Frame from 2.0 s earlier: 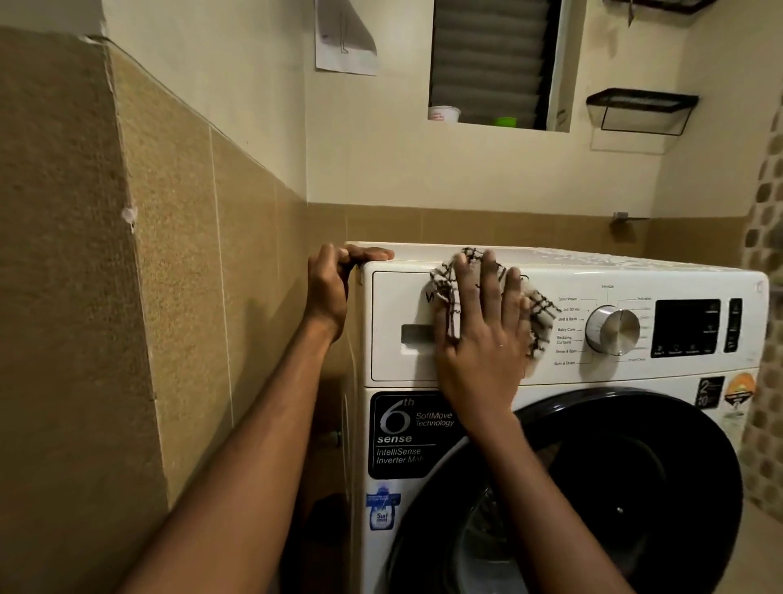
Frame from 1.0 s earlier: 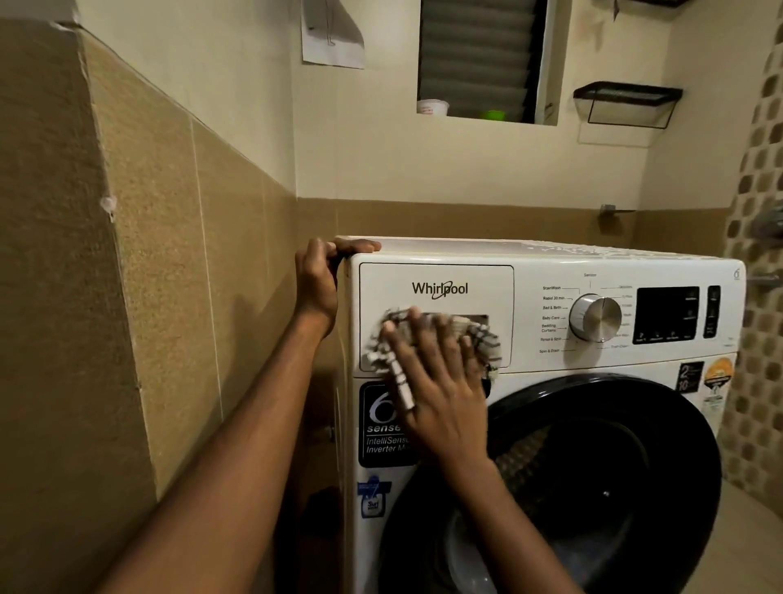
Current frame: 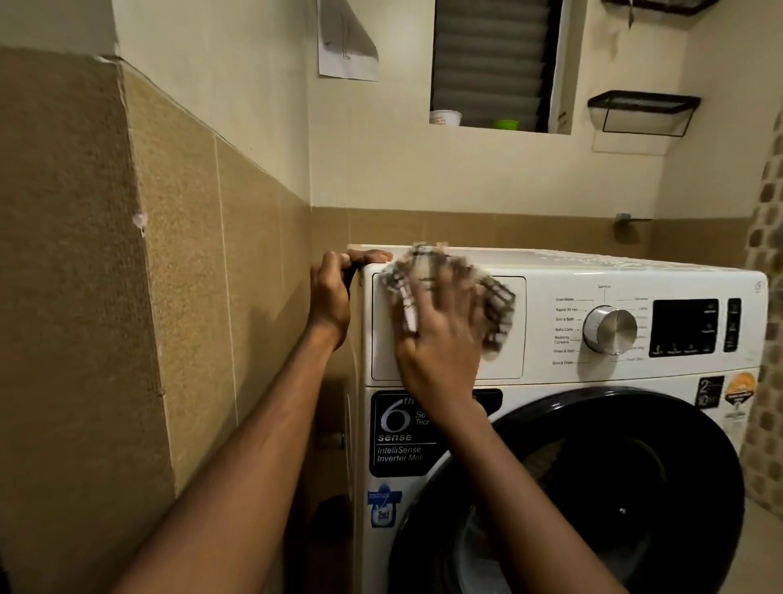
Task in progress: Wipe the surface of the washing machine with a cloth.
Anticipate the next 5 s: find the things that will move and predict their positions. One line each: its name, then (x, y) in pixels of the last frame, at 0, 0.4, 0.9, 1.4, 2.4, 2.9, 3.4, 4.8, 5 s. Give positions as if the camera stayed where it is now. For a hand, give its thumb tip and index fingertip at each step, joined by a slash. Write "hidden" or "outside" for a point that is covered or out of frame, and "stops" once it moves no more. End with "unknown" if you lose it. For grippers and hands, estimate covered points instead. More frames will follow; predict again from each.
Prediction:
black-and-white checked cloth: (445, 298) (436, 316) (475, 349) (496, 316) (504, 294) (464, 335) (472, 299) (502, 320) (454, 328)
right hand: (398, 301)/(414, 252) (389, 333)/(400, 281) (432, 364)/(452, 315) (449, 306)/(482, 268) (459, 288)/(488, 249) (412, 341)/(446, 292) (424, 316)/(436, 266) (451, 307)/(489, 267) (420, 356)/(420, 302)

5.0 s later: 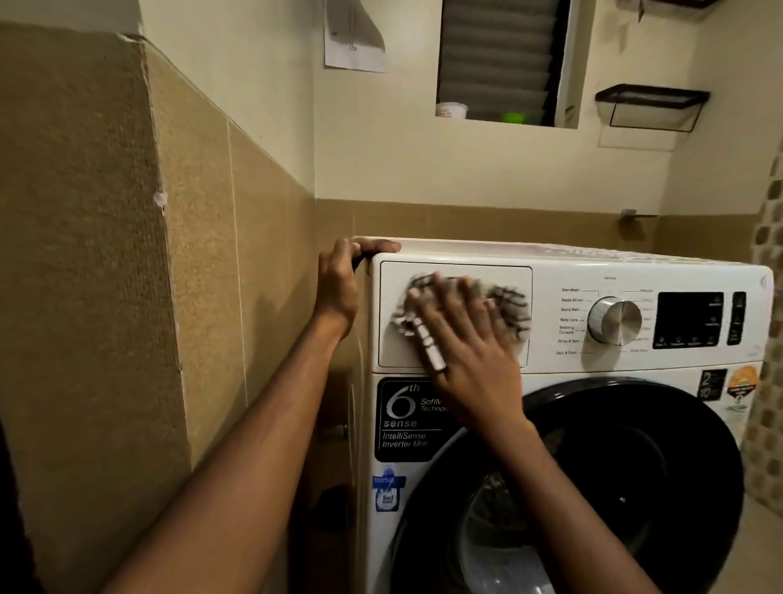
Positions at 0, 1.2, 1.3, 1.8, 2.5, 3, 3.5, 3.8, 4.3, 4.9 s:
black-and-white checked cloth: (460, 316) (461, 339) (468, 338) (473, 339) (453, 336) (473, 340) (461, 341) (510, 360) (509, 286) (436, 341)
right hand: (426, 343)/(426, 290) (440, 377)/(426, 323) (448, 350)/(442, 325) (449, 368)/(449, 324) (431, 336)/(435, 337) (438, 351)/(444, 328) (419, 345)/(423, 325) (521, 346)/(510, 333) (463, 281)/(503, 239) (391, 368)/(408, 307)

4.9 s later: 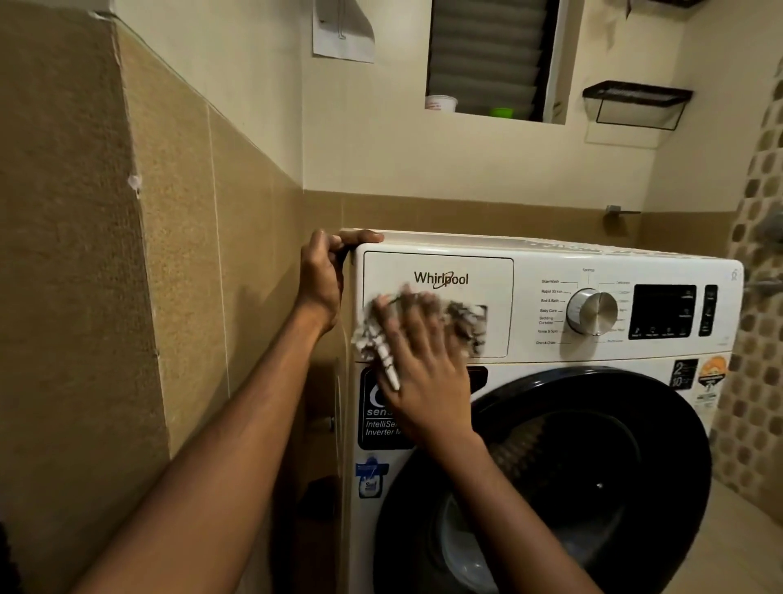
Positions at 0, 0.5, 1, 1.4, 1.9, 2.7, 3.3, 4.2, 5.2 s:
black-and-white checked cloth: (418, 331) (419, 293) (420, 313) (497, 287) (491, 220) outside outside outside hidden
left hand: (335, 239)/(378, 243) (335, 238)/(380, 242) (334, 238)/(381, 242) (338, 235)/(379, 243) (395, 196)/(409, 217) outside outside outside unknown
right hand: (374, 357)/(392, 297) (374, 320)/(378, 262) (374, 342)/(382, 284) (450, 286)/(475, 242) (455, 218)/(459, 198) outside outside outside unknown

